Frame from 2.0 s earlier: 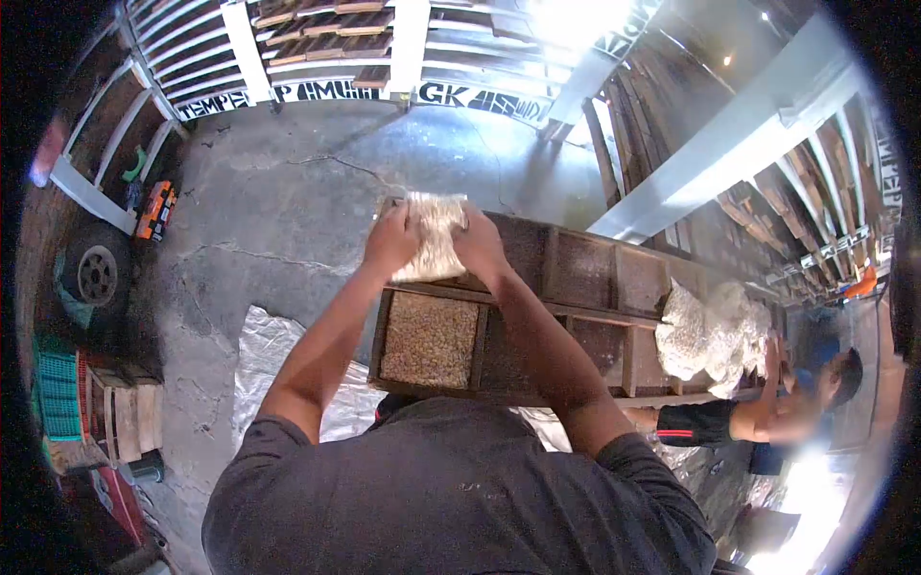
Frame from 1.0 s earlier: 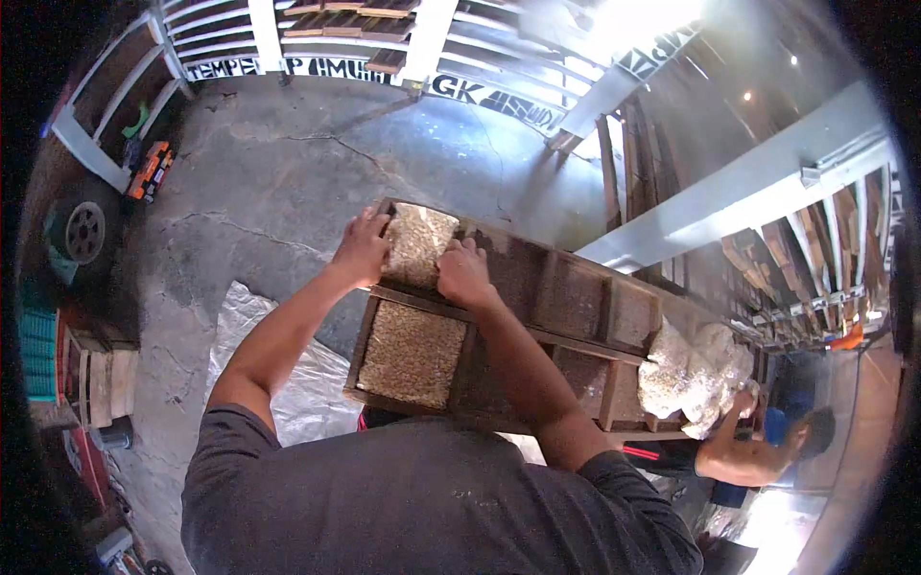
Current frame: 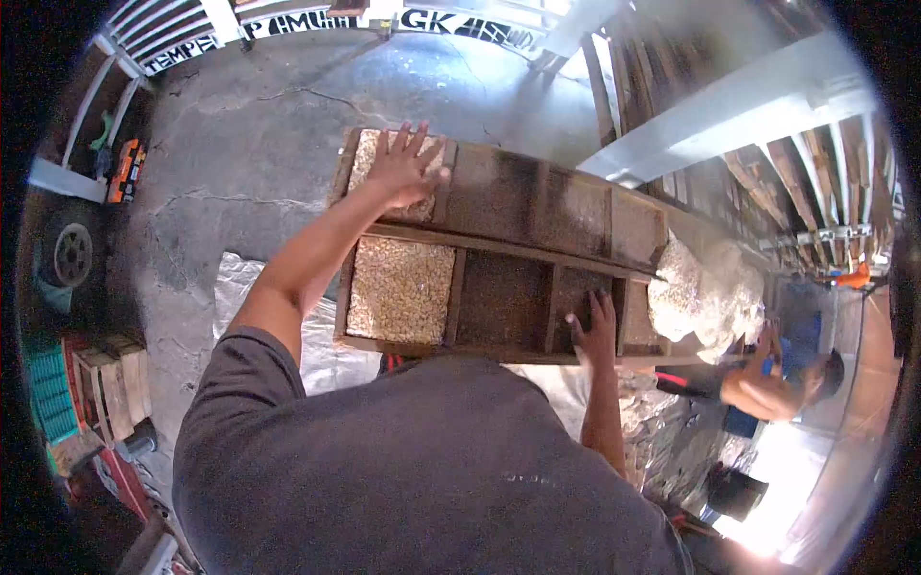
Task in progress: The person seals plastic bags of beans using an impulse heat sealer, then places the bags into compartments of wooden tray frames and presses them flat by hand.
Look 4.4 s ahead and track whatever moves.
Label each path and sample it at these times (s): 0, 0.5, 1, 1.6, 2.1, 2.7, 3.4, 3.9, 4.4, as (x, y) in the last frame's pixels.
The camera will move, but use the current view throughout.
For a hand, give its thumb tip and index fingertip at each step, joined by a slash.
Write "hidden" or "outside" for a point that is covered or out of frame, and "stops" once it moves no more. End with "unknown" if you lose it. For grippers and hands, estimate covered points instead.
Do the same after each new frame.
clear plastic bag of beans: hidden (671, 287) (669, 306) (685, 316) (545, 240) (439, 262) (409, 309) (424, 308) (503, 302)
left hand: (446, 172)/(442, 134) (448, 170)/(431, 135) (448, 182)/(433, 143) (419, 199)/(398, 156) (533, 262)/(502, 208) (360, 274)/(414, 247) (354, 282)/(368, 261) (400, 294)/(391, 279) (490, 294)/(482, 268)
right hand: (571, 314)/(593, 290) (646, 299)/(669, 289) (648, 320)/(669, 303) (668, 314)/(672, 306) (554, 290)/(544, 262) (478, 282)/(474, 261) (472, 269)/(469, 257) (443, 315)/(454, 292) (525, 306)/(524, 284)

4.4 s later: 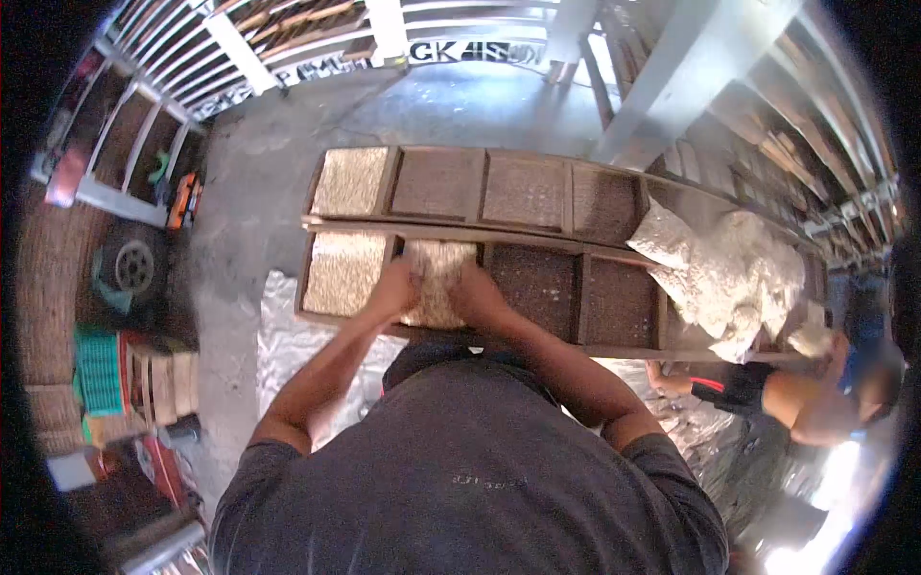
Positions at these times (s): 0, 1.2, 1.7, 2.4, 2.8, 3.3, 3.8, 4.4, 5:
clear plastic bag of beans: (661, 234) (661, 234) (665, 235) (449, 251) (438, 278) (438, 279) (438, 185) (431, 179) (429, 179)
left hand: (415, 272)/(413, 250) (482, 286)/(464, 241) (444, 289)/(427, 242) (372, 245)/(427, 244) (394, 250)/(393, 232) (411, 264)/(402, 257) (421, 175)/(421, 164) (385, 200)/(389, 194) (463, 173)/(453, 139)
right hand: (453, 284)/(455, 263) (631, 257)/(655, 234) (647, 238)/(657, 229) (442, 242)/(451, 231) (472, 259)/(479, 250) (456, 269)/(471, 261) (443, 173)/(450, 151) (468, 204)/(467, 194) (666, 273)/(698, 253)

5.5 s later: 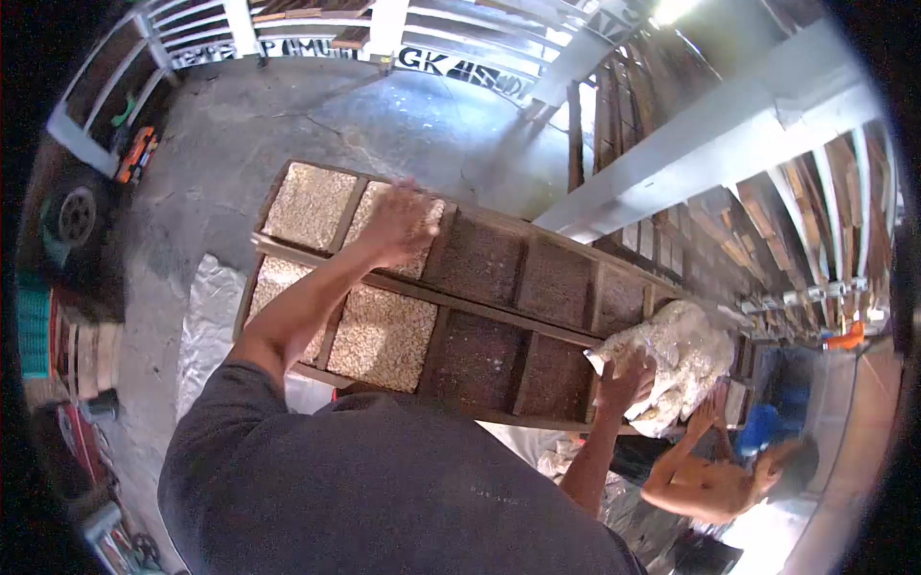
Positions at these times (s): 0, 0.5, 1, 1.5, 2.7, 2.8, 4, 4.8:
clear plastic bag of beans: (622, 359) (622, 359) (621, 356) (516, 325) (401, 342) (399, 342) (487, 357) (479, 355)
left hand: (431, 229)/(428, 190) (565, 521)/(603, 464) outside (518, 384)/(521, 298) (357, 309)/(356, 280) (351, 304)/(358, 283) (453, 382)/(453, 359) (541, 371)/(531, 323)
right hand: (607, 356)/(643, 348) (611, 359)/(641, 357) (617, 367)/(637, 361) (546, 357)/(546, 334) (449, 329)/(459, 308) (455, 326)/(462, 304) (519, 396)/(526, 376) (602, 371)/(620, 349)

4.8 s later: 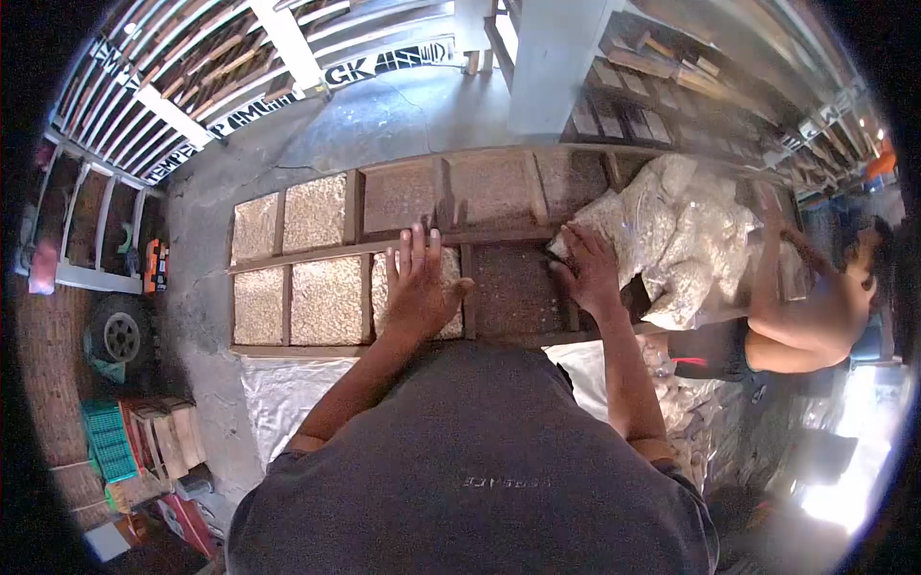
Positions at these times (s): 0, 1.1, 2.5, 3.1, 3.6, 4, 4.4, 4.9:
clear plastic bag of beans: (599, 237) (543, 226) (389, 298) (395, 293) (389, 198) stops
left hand: (468, 283)/(433, 236) (465, 318)/(428, 224) (330, 275)/(328, 254) (339, 267)/(340, 262) (367, 190)/(363, 174) (372, 199)/(372, 195) (350, 235)/(360, 213) (412, 176)/(382, 146)
right hand: (560, 263)/(568, 228) (528, 213)/(543, 203) (420, 311)/(439, 299) (416, 257)/(427, 248) (392, 189)/(404, 177) (403, 184)/(416, 170) (434, 215)/(436, 208) (583, 214)/(585, 194)

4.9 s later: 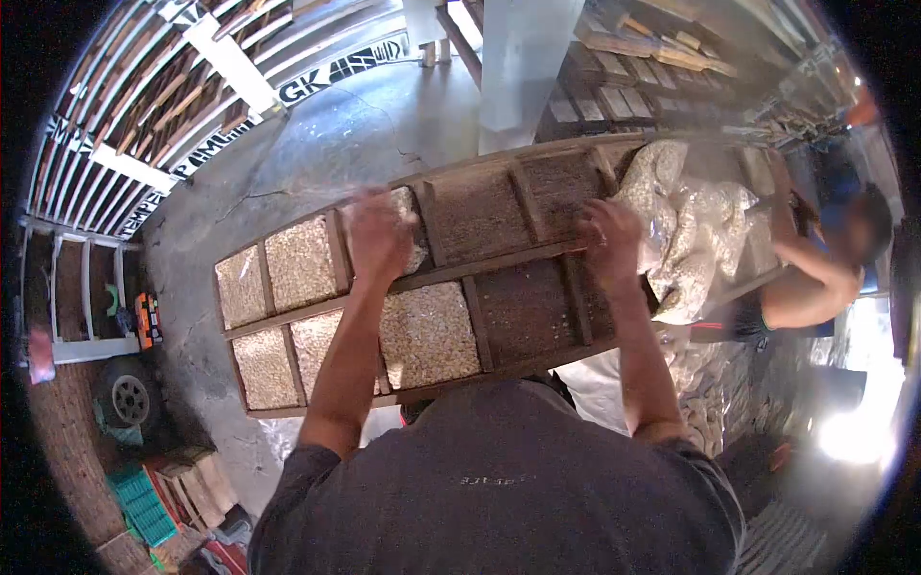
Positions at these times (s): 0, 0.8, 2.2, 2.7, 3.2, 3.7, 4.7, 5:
clear plastic bag of beans: (643, 230) (643, 230) (433, 327) (386, 371) (366, 356) (376, 349) (549, 314) (548, 316)
left hand: (398, 217)/(359, 189) (425, 222)/(402, 189) (436, 368)/(382, 336) (316, 381)/(362, 345) (324, 379)/(318, 361) (342, 346)/(334, 337) (498, 349)/(492, 336) (502, 354)/(486, 323)
right hand: (586, 231)/(586, 211) (602, 254)/(607, 225) (446, 327)/(435, 310) (386, 352)/(376, 333) (377, 294)/(369, 282) (397, 323)/(399, 312) (585, 319)/(584, 310) (579, 324)/(571, 308)

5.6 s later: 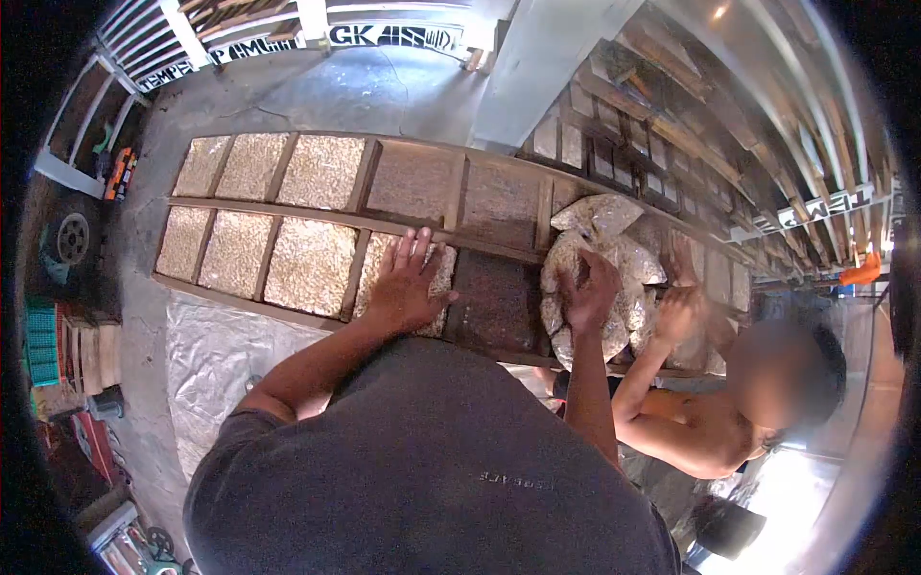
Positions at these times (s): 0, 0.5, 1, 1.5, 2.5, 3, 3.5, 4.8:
clear plastic bag of beans: (567, 264) (568, 261) (429, 245) (431, 249) (423, 283) (412, 179) (408, 174) (403, 178)
left hand: (454, 292)/(440, 243) (422, 299)/(407, 243) (407, 248)/(388, 205) (372, 238)/(419, 229) (392, 263)/(385, 242) (395, 171)/(391, 165) (361, 189)/(366, 182) (455, 181)/(451, 146)
right hand: (561, 269)/(586, 252) (569, 251)/(577, 246) (457, 261)/(456, 244) (460, 248)/(453, 238) (459, 281)/(470, 257) (432, 171)/(445, 148) (439, 202)/(444, 185) (564, 221)/(574, 204)

